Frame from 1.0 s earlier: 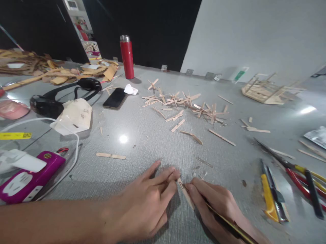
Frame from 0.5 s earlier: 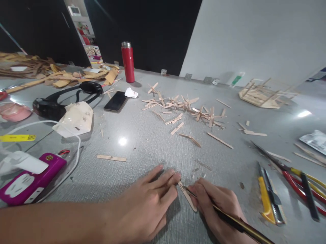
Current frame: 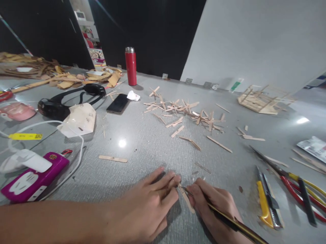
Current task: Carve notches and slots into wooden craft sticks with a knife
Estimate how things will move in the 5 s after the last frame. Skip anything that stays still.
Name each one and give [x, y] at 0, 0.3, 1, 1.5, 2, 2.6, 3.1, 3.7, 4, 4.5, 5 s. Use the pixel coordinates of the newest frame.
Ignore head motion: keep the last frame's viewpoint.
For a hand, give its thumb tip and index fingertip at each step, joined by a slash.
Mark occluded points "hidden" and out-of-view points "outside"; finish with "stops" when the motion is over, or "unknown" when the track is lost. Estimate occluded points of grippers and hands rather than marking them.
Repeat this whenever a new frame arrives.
yellow and black pencil: [228, 218] [227, 216] [229, 212] [228, 213] [229, 213] [231, 215] [230, 212] [228, 204] [227, 200] [260, 200] [223, 151]
left hand: [171, 215]/[179, 190] [171, 215]/[178, 191] [172, 214]/[178, 192] [172, 213]/[179, 188] [172, 211]/[179, 187] [170, 209]/[179, 186] [169, 210]/[181, 185] [170, 211]/[182, 186] [169, 210]/[182, 186] [162, 208]/[184, 191] [161, 209]/[190, 204]
right hand: [189, 188]/[200, 204] [187, 187]/[199, 203] [186, 183]/[200, 202] [182, 183]/[199, 201] [183, 186]/[199, 200] [186, 188]/[200, 203] [186, 187]/[202, 203] [189, 185]/[207, 201] [189, 183]/[205, 202] [225, 167]/[223, 169] unknown

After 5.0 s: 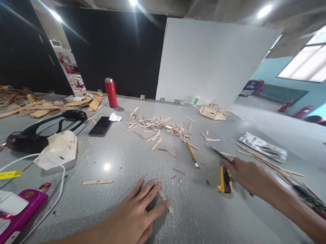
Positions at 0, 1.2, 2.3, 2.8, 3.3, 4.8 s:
wooden craft stick: [166, 202] [162, 191] stops
yellow utility knife: hidden [176, 194] [172, 192] [171, 191] [172, 189] [178, 189]
left hand: [147, 217]/[169, 203] [155, 211]/[157, 185] [153, 213]/[156, 185] stops

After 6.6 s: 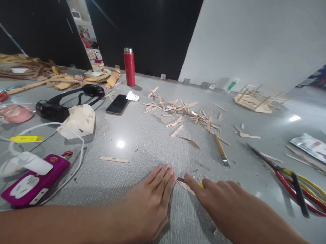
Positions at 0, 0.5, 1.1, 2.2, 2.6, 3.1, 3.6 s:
yellow utility knife: [201, 186] [200, 189] [203, 190] [192, 186] [190, 185] [199, 187] [206, 190]
right hand: [218, 199]/[187, 180] [220, 207]/[187, 184] [222, 205]/[189, 182] unknown

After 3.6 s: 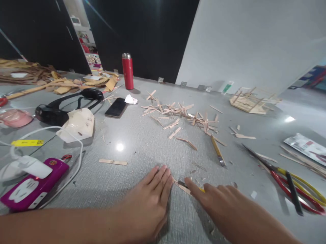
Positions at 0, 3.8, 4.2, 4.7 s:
wooden craft stick: [182, 187] [167, 184] [177, 185] [176, 184]
yellow utility knife: [202, 190] [199, 199] [186, 182] [181, 180]
left hand: [169, 212]/[174, 180] [166, 182]/[164, 186] [163, 187]/[171, 176] [160, 204]/[165, 183]
right hand: [218, 202]/[188, 184] [217, 213]/[185, 190] [218, 204]/[188, 182] [213, 202]/[184, 180]

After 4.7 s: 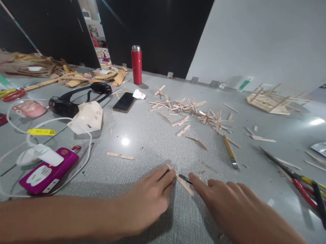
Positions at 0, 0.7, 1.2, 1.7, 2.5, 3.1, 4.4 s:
left hand: [167, 202]/[172, 182] [169, 205]/[173, 182] [168, 202]/[173, 183] [167, 202]/[174, 183] [163, 192]/[181, 182] [166, 190]/[176, 172] [167, 189]/[176, 173]
right hand: [225, 207]/[194, 180] [221, 205]/[193, 182] [226, 204]/[194, 180] [224, 205]/[193, 183] [216, 198]/[191, 186] [210, 189]/[199, 192] [223, 195]/[196, 178]

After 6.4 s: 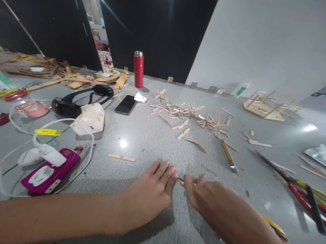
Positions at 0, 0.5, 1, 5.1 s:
yellow utility knife: [196, 184] [196, 185] [197, 186] [203, 195]
left hand: [168, 190]/[175, 175] [167, 190]/[174, 174] [168, 190]/[173, 175] [179, 179]/[173, 191]
right hand: [211, 193]/[196, 193] [210, 195]/[194, 190] [209, 196]/[195, 192] [219, 204]/[187, 183]

